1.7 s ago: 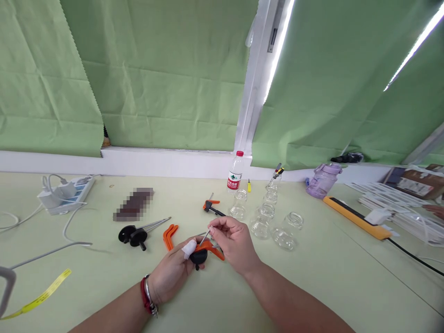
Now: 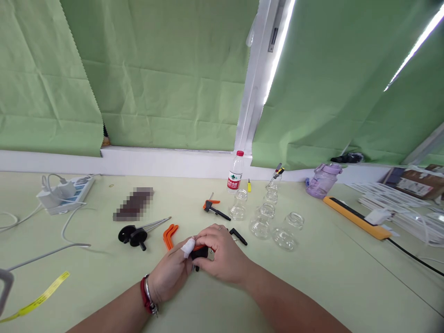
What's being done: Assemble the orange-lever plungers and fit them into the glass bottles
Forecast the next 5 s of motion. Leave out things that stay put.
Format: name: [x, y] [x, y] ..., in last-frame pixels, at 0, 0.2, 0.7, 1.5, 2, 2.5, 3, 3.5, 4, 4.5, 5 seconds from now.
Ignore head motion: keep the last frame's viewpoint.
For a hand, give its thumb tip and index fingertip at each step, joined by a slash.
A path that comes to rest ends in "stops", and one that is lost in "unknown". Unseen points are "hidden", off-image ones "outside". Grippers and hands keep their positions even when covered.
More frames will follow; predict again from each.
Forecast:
black plunger cap with orange lever and metal tube: [200, 251] [199, 253] [197, 247] [192, 236] [188, 235] [183, 230] [186, 232] [187, 237] stops
short metal pin: [196, 267] [196, 265] hidden hidden hidden [193, 246] [197, 246] [196, 245] hidden hidden hidden
black plastic spout: [226, 236] [226, 236] [226, 236] [226, 231] [225, 233] [214, 242] [212, 244] [211, 243] [209, 245] [208, 246] [202, 251]
left hand: [195, 237]/[206, 239] [197, 239]/[208, 238] [208, 263]/[211, 249] [197, 238]/[201, 239] [195, 234]/[198, 238] [189, 229]/[194, 230] [195, 235]/[197, 231] [200, 244]/[196, 235] [199, 243]/[195, 234] [199, 244]/[196, 236] [194, 249]/[185, 222]
right hand: [197, 261]/[193, 253] [207, 257]/[194, 253] [204, 257]/[192, 264] [227, 236]/[229, 238] [232, 238]/[230, 235] [217, 245]/[208, 243] [213, 247]/[207, 246] [212, 247]/[205, 248] [211, 248]/[204, 250] [211, 248]/[203, 250] [203, 257]/[196, 251]

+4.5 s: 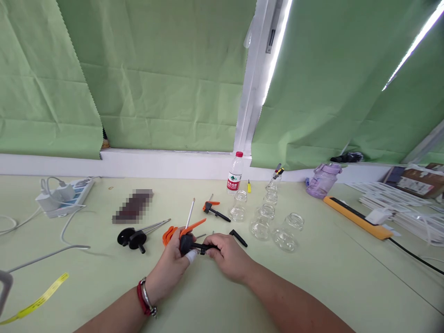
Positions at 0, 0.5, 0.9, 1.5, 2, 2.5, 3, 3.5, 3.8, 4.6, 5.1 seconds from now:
black plunger cap with orange lever and metal tube: [187, 242] [184, 241] [187, 232] [194, 235] [195, 236] [194, 243] [196, 248] [200, 265] [196, 279] [194, 280] [194, 283]
black plastic spout: [207, 248] [201, 253] [201, 259] [198, 277] [199, 278] [196, 281] [190, 276] [194, 274] hidden hidden hidden
left hand: [198, 246]/[196, 239] [193, 252]/[184, 225] [204, 269]/[189, 218] [211, 311]/[192, 224] [208, 307]/[193, 227] [202, 314]/[194, 230] [193, 309]/[194, 227] [194, 287]/[205, 240] [195, 272]/[206, 256] [198, 265]/[207, 260] [197, 272]/[207, 267]
right hand: [211, 250]/[203, 252] [203, 259]/[195, 254] [199, 260]/[198, 253] [197, 266]/[197, 258] [197, 268]/[197, 260] [204, 271]/[202, 264] [216, 244]/[215, 244] [214, 254]/[210, 259] [216, 256]/[215, 261] [202, 264]/[200, 260] [195, 276]/[194, 271]

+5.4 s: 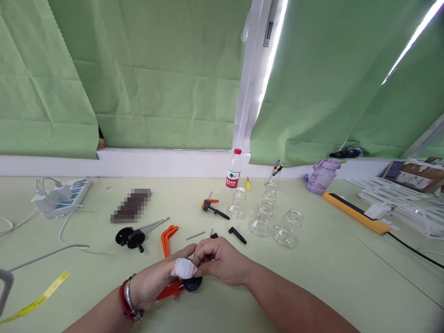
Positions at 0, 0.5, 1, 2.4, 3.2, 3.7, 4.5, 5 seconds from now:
black plunger cap with orange lever and metal tube: [192, 282] [192, 283] [192, 283] [191, 283] [191, 275] stops
right hand: [192, 279]/[191, 270] [193, 280]/[192, 268] [192, 281]/[195, 269] [193, 282]/[193, 270] [193, 273]/[189, 260] [193, 271]/[191, 255] [193, 270]/[197, 258] [193, 274]/[197, 258]

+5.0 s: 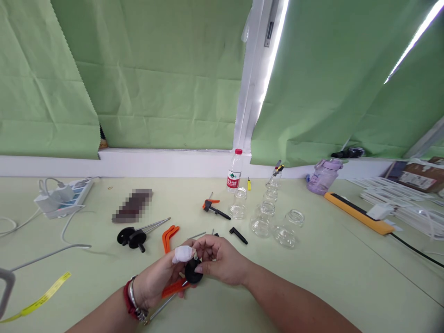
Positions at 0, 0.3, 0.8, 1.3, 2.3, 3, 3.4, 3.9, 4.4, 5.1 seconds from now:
black plunger cap with orange lever and metal tube: [192, 273] [192, 273] [192, 273] [193, 274] [193, 274] [192, 273] [199, 261] [185, 230] [189, 203] [192, 207]
black plastic spout: [190, 264] [190, 264] [191, 265] [190, 265] [190, 264] [190, 261] [196, 244] [208, 258] [200, 212] [200, 214]
left hand: [196, 250]/[206, 250] [195, 250]/[207, 250] [197, 251]/[207, 247] [197, 251]/[208, 247] [196, 252]/[206, 253] [193, 247]/[204, 259] [194, 238]/[209, 251] [183, 242]/[191, 222] [172, 238]/[171, 216] [174, 245]/[176, 224]
right hand: [195, 274]/[198, 258] [195, 275]/[200, 259] [194, 273]/[201, 261] [194, 272]/[196, 260] [194, 272]/[197, 260] [193, 269]/[197, 258] [201, 248]/[206, 247] [203, 253]/[200, 265] [206, 217]/[206, 219] [205, 218]/[206, 219]

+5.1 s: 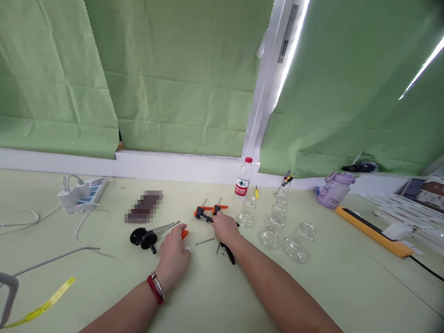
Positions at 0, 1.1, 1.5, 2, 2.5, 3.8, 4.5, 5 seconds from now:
black plunger cap with metal tube: [149, 240] [149, 240] [167, 224] [166, 223] [168, 223] [192, 236] [200, 249] [202, 256]
orange lever: [185, 234] hidden hidden [177, 242] [179, 247] [235, 227] [227, 246] [224, 253]
left hand: [183, 248]/[186, 227] [196, 256]/[204, 241] [178, 230]/[177, 218] [174, 219]/[169, 216] [175, 218]/[171, 217] [202, 237]/[203, 230] [210, 259]/[210, 241] [214, 268]/[214, 250]

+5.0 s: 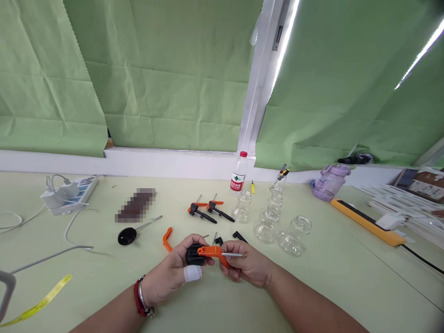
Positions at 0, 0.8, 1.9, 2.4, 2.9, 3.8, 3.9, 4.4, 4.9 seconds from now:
black plunger cap with metal tube: [195, 254] [196, 258] [185, 246] [185, 247] [196, 255] [206, 275] [206, 276] [207, 278] [208, 280]
orange lever: [215, 252] [209, 260] [195, 236] [195, 236] [205, 244] [216, 265] [216, 265] [216, 267] [213, 269]
short metal pin: [214, 238] [214, 238] [213, 244] [208, 250] [198, 272] [215, 253] [213, 254] [211, 259] [211, 259]
left hand: [206, 268]/[206, 248] [203, 263]/[210, 253] [180, 231]/[193, 231] [181, 231]/[194, 231] [192, 238]/[205, 238] [204, 257]/[220, 252] [204, 258]/[221, 252] [207, 259]/[224, 252] [208, 261]/[224, 260]
right hand: [223, 256]/[222, 260] [220, 259]/[220, 265] [220, 248]/[214, 248] [210, 272]/[207, 273] [206, 297]/[208, 305] [227, 247]/[220, 246] [225, 250]/[218, 248] [222, 254]/[212, 254] [218, 258]/[215, 254]

